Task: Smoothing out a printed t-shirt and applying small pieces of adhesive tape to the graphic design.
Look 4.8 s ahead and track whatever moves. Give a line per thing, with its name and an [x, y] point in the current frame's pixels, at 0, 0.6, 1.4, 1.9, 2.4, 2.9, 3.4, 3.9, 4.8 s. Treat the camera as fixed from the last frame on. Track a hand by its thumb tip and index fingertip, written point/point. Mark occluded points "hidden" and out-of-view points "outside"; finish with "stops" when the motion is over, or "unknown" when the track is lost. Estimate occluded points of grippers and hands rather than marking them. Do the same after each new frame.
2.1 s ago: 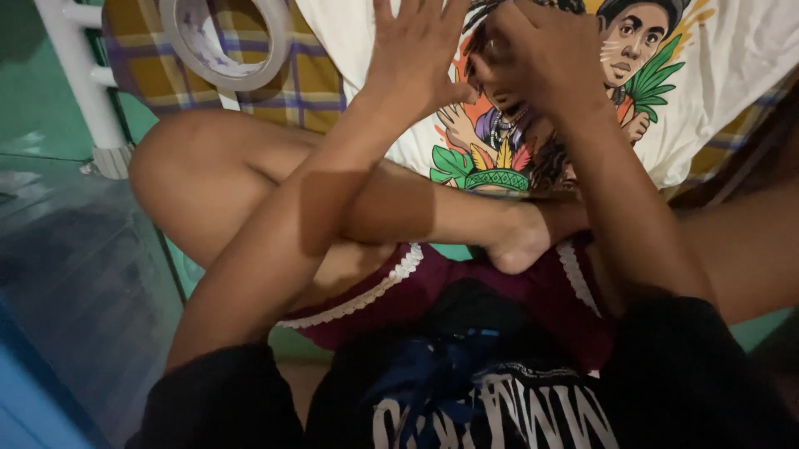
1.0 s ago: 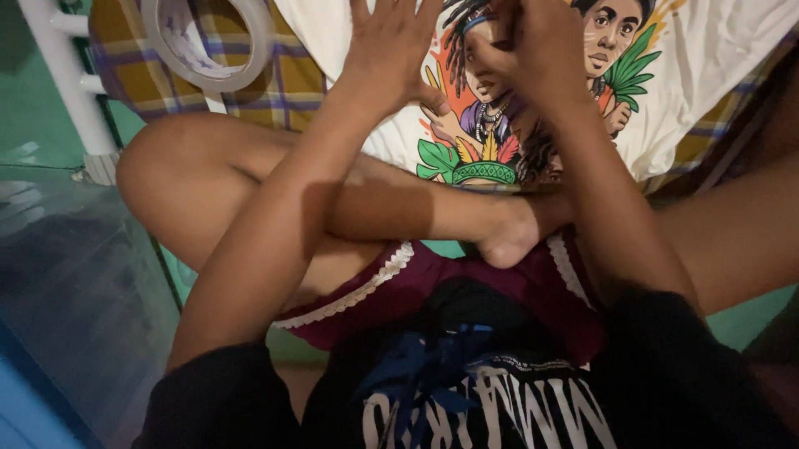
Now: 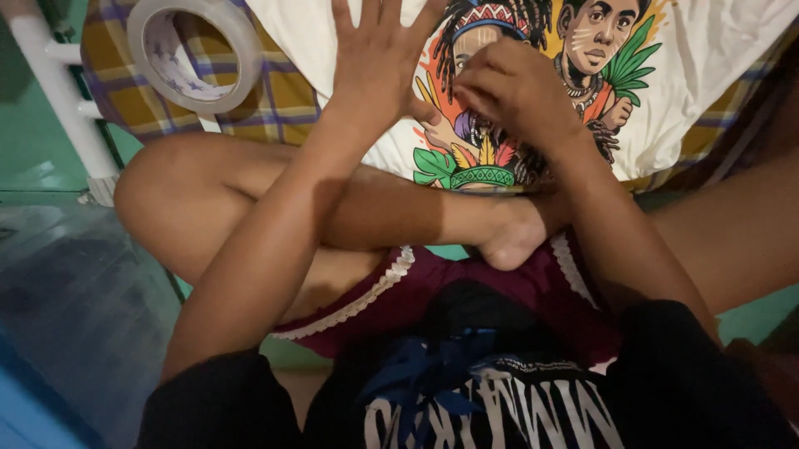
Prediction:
small piece of clear adhesive tape: hidden [468, 64] [501, 21] [612, 43] [532, 57] [513, 59] [511, 74] [513, 82] [522, 64]
right hand: [455, 85]/[457, 78] [478, 48]/[478, 59] outside/[541, 3] [646, 6]/[672, 10] [546, 67]/[542, 82] [485, 101]/[498, 83] [498, 98]/[508, 98] [502, 92]/[526, 35] [510, 72]/[522, 50]

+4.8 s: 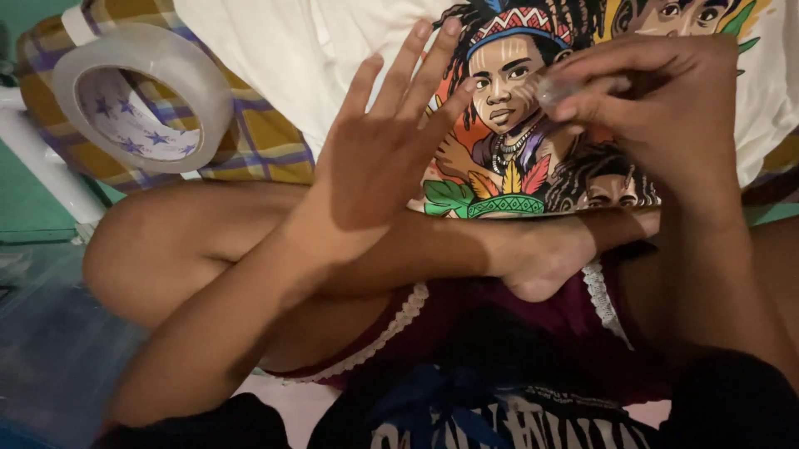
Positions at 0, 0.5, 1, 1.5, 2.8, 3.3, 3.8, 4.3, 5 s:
white t-shirt with colorful portrait print: [524, 87] [524, 87] [524, 87] [534, 126] [497, 144] stops
small piece of clear adhesive tape: [554, 90] [548, 79] [549, 91] [575, 115] hidden hidden hidden hidden hidden
left hand: [432, 115]/[473, 83] [453, 102]/[450, 71] [475, 85]/[469, 87] [495, 107]/[469, 50] [481, 81]/[438, 94] [489, 85]/[440, 98] [485, 99]/[473, 81] [488, 105]/[469, 96] [472, 109]/[469, 114]
right hand: [538, 100]/[556, 71] [540, 86]/[551, 56] [551, 79]/[554, 67] [580, 88]/[575, 82] [538, 115]/[506, 89] [547, 119]/[516, 118] [552, 139]/[521, 125] [550, 148]/[518, 131] [519, 139]/[503, 126]

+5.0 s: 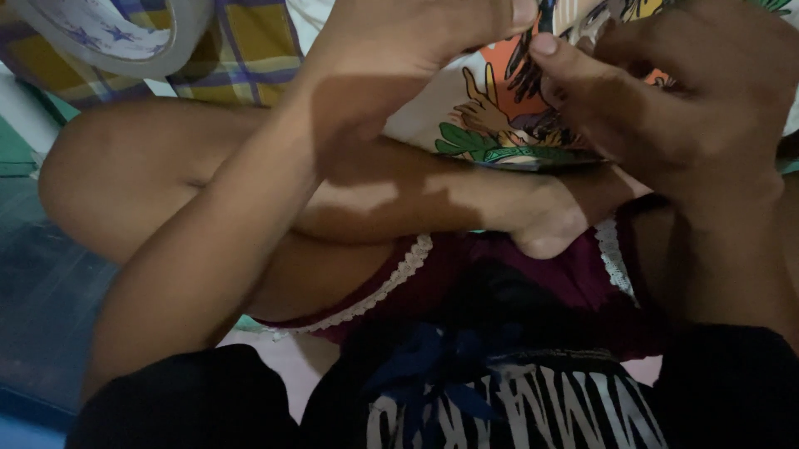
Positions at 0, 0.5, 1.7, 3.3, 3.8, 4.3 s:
white t-shirt with colorful portrait print: [522, 87] [528, 91] [497, 98] [568, 71] hidden hidden
left hand: [507, 24]/[501, 33] [510, 56]/[491, 41] [519, 68]/[510, 61] [525, 5]/[486, 7] unknown
right hand: [554, 69]/[537, 52] [567, 72]/[550, 69] [549, 61]/[526, 71] [705, 17]/outside outside unknown

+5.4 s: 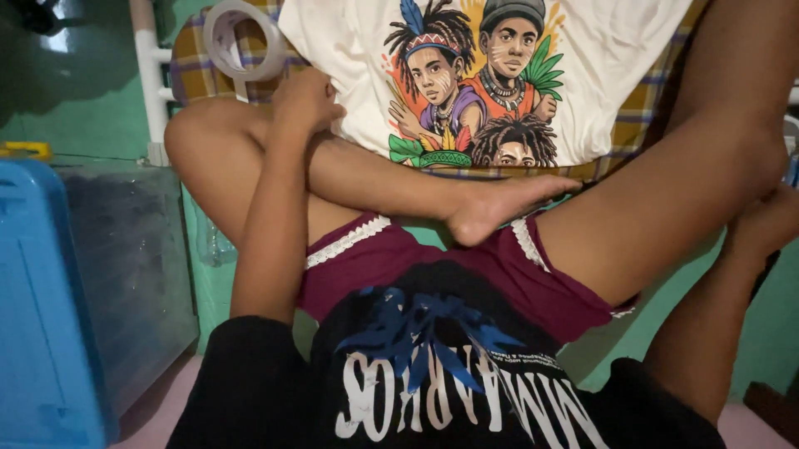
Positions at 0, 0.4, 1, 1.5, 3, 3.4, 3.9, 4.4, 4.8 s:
white t-shirt with colorful portrait print: [474, 77] [471, 74] [465, 65] [468, 60] [488, 99] [495, 66] [512, 47] [506, 62] [482, 23]
left hand: [342, 112]/[327, 102] [338, 109]/[328, 106] [331, 81]/[318, 90] [332, 93]/[323, 88] [197, 55]/[168, 30] outside [290, 43]/outside outside outside
right hand: [753, 188]/[760, 204] [758, 192]/[778, 189] [759, 187]/[790, 183] outside outside outside outside outside outside

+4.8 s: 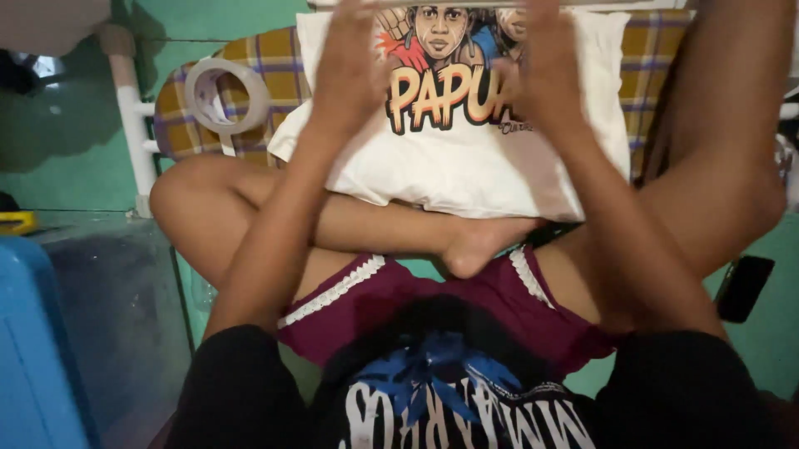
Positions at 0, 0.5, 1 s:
left hand: [386, 60]/[371, 1] [430, 32]/outside [405, 65]/[387, 38]
right hand: [498, 60]/[525, 7] [448, 45]/outside [551, 79]/[556, 74]

